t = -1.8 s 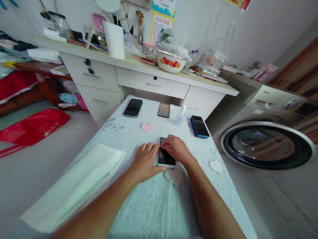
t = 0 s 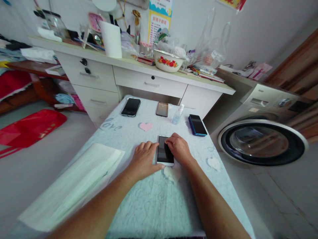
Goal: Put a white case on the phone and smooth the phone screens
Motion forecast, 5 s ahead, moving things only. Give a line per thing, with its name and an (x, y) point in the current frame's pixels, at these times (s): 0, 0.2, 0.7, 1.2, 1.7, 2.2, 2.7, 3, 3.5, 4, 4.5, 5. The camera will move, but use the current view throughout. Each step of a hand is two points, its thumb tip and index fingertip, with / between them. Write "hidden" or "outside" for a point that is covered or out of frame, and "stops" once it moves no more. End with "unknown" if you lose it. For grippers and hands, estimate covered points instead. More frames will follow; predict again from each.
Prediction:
right hand: (168, 142)/(166, 144) (170, 140)/(168, 142) (164, 147)/(161, 149) (169, 141)/(166, 143) (171, 143)/(168, 146) (166, 144)/(164, 146) (173, 139)/(171, 140) (173, 142)/(170, 144) (167, 151)/(163, 154) (172, 139)/(170, 140) (170, 136)/(169, 139) (163, 135)/(162, 139)

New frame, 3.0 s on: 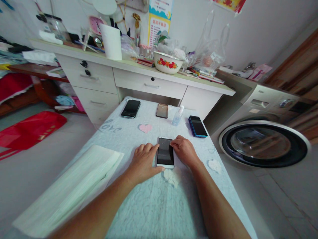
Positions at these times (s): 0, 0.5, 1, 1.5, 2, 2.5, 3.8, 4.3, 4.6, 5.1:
right hand: (173, 144)/(170, 146) (167, 153)/(163, 156) (172, 140)/(170, 142) (170, 137)/(169, 141) (163, 137)/(162, 141) (160, 140)/(158, 142) (160, 146)/(157, 148) (160, 139)/(158, 140) (161, 137)/(159, 138) (168, 137)/(167, 140)

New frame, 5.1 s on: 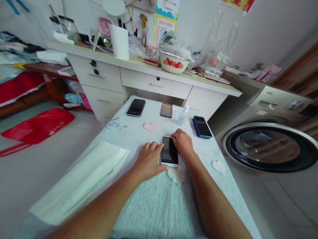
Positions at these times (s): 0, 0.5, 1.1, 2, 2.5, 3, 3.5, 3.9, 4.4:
right hand: (173, 136)/(171, 140) (166, 136)/(165, 139) (177, 137)/(175, 139) (168, 141)/(167, 144) (172, 137)/(170, 139) (166, 138)/(164, 140) (165, 144)/(162, 146) (165, 139)/(164, 142) (166, 136)/(165, 138)

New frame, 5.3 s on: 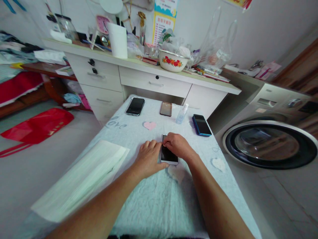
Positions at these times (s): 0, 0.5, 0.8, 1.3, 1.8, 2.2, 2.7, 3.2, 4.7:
right hand: (167, 143)/(164, 146) (170, 139)/(168, 141) (175, 135)/(172, 137) (169, 142)/(166, 144) (169, 140)/(166, 142) (170, 137)/(169, 138) (171, 138)/(169, 140) (168, 145)/(165, 148) (172, 138)/(170, 140)

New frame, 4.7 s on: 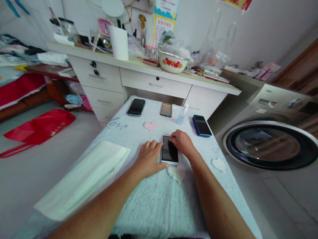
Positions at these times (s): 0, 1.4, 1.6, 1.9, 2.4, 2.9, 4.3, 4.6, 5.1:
right hand: (172, 139)/(170, 140) (171, 138)/(170, 139) (171, 138)/(170, 139) (172, 138)/(170, 139) (172, 144)/(170, 146) (171, 143)/(169, 145) (174, 147)/(171, 149) (174, 150)/(172, 152) (174, 137)/(172, 139)

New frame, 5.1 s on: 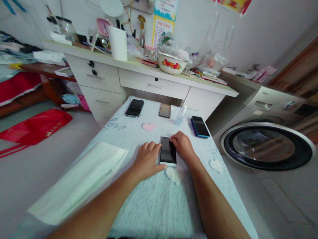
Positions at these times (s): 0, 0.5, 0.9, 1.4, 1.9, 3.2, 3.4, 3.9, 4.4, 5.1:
right hand: (172, 139)/(170, 141) (175, 143)/(173, 144) (175, 152)/(174, 154) (172, 143)/(170, 144) (172, 145)/(169, 146) (176, 141)/(174, 141) (177, 145)/(175, 146) (177, 155)/(177, 155) (176, 144)/(175, 145) (176, 137)/(174, 139)

